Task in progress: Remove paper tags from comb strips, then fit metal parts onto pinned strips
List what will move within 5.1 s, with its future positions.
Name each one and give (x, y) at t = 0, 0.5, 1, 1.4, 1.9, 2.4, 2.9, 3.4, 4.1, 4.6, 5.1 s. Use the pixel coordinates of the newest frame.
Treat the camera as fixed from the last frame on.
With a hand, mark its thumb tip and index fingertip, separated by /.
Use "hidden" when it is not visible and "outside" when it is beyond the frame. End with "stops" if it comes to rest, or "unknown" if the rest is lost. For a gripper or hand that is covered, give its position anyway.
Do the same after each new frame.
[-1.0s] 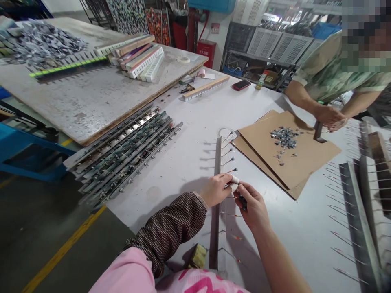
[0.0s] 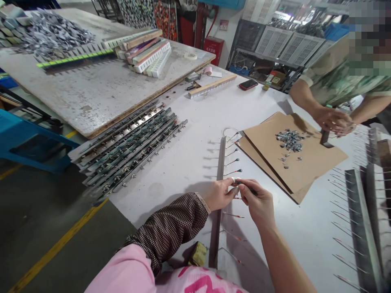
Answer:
handful of small dark metal parts: (248, 192) (252, 199) (260, 206) (261, 211) (256, 216) (257, 218) (252, 214) (262, 212) (265, 216) (267, 222) (268, 234)
left hand: (237, 190)/(239, 186) (240, 182)/(241, 189) (245, 184)/(245, 186) (231, 194)/(228, 180) (239, 204)/(240, 198) (238, 203)/(242, 200) (240, 203)/(241, 201) (241, 204)/(242, 201) (250, 210)/(248, 198) (252, 202)/(253, 206) (243, 194)/(246, 191)
right hand: (240, 186)/(237, 182) (254, 181)/(245, 186) (258, 192)/(256, 192) (255, 199)/(253, 192) (251, 200)/(246, 192) (253, 201)/(249, 196) (243, 203)/(244, 198) (251, 205)/(248, 197) (259, 199)/(255, 195) (260, 208)/(261, 203) (265, 214)/(261, 214)

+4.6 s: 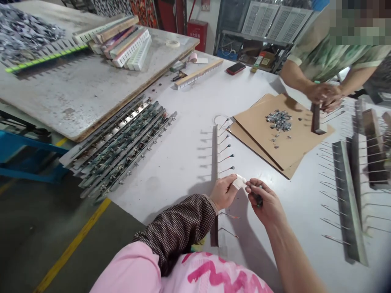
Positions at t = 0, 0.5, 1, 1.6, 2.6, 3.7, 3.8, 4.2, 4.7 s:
grey metal strip with wire pins: (214, 181) (212, 176) (211, 176) (211, 175) (211, 175) (211, 163) stops
handful of small dark metal parts: (257, 198) (257, 207) (250, 208) (245, 205) (242, 206) (245, 206) (247, 206) (242, 203) (239, 202)
left hand: (242, 181)/(244, 186) (233, 176)/(236, 172) (233, 193)/(233, 189) (231, 193)/(231, 190) (229, 192)/(228, 194) (227, 192)/(229, 188) stops
right hand: (251, 186)/(252, 182) (254, 190)/(251, 191) (243, 191)/(240, 187) (239, 191)/(238, 187) (236, 189)/(231, 188) (242, 188)/(237, 185) (242, 188)/(237, 188) (238, 187)/(236, 185) (237, 186)/(236, 185)

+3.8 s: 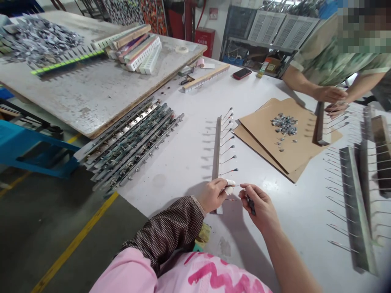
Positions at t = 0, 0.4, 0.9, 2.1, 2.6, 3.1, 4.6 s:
grey metal strip with wire pins: (216, 161) (214, 161) (214, 161) (213, 158) (213, 151) (215, 150) (212, 150)
handful of small dark metal parts: (251, 204) (246, 201) (244, 199) (236, 197) (252, 195) (252, 203) (244, 187)
left hand: (232, 189)/(234, 187) (232, 189)/(234, 187) (232, 189)/(233, 188) (228, 187)/(229, 191) (225, 173)/(226, 167) (228, 186)/(231, 183) (228, 187)/(230, 187)
right hand: (247, 186)/(241, 187) (243, 185)/(241, 184) (242, 184)/(241, 184) (236, 184)/(233, 187) (248, 183)/(249, 181) (251, 185)/(246, 182) (232, 184)/(228, 185)

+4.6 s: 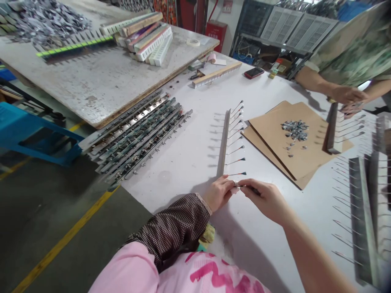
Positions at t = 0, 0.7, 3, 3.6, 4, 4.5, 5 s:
grey metal strip with wire pins: (223, 151) (226, 137) (226, 100) stops
grey metal strip with wire pins: (362, 217) (362, 217) (262, 213) (262, 222) (260, 230) (248, 215) (248, 215)
handful of small dark metal parts: (255, 191) hidden hidden hidden (265, 172) (272, 180) (262, 173)
left hand: (236, 189)/(238, 190) (230, 170)/(234, 172) unknown
right hand: (243, 188)/(237, 187) (266, 181)/(259, 177) (294, 143)/(300, 145) (253, 147)/(248, 148) (266, 157)/(261, 162) (268, 169)/(266, 164) (257, 165)/(257, 161)

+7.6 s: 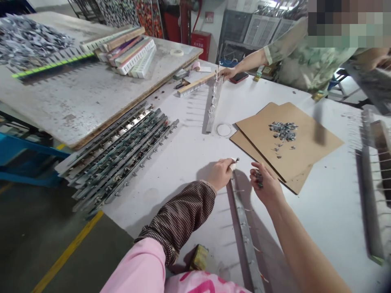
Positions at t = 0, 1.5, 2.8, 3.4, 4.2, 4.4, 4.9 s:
handful of small dark metal parts: (258, 179) (256, 180) (255, 180) (264, 192) (257, 189) stops
left hand: (233, 167)/(237, 164) (240, 178)/(242, 176) (237, 175)/(240, 173) (240, 180)/(242, 172) (240, 181)/(243, 178) stops
right hand: (256, 165)/(252, 165) (246, 174)/(238, 171) (244, 173)/(243, 169) (258, 176)/(256, 176) (248, 176)/(246, 174) (248, 174)/(245, 176) (248, 174)/(246, 177)

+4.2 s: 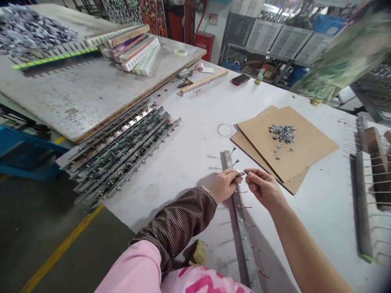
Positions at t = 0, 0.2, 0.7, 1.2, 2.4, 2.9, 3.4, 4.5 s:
grey metal strip with wire pins: (241, 217) (241, 218) (241, 218) (240, 216) (237, 210) stops
right hand: (248, 174)/(245, 172) (248, 171)/(244, 174) (248, 172)/(245, 175) (243, 175)/(240, 175) (251, 181)/(250, 174) (249, 180)/(248, 173) (246, 174)/(239, 170) (248, 174)/(238, 170)

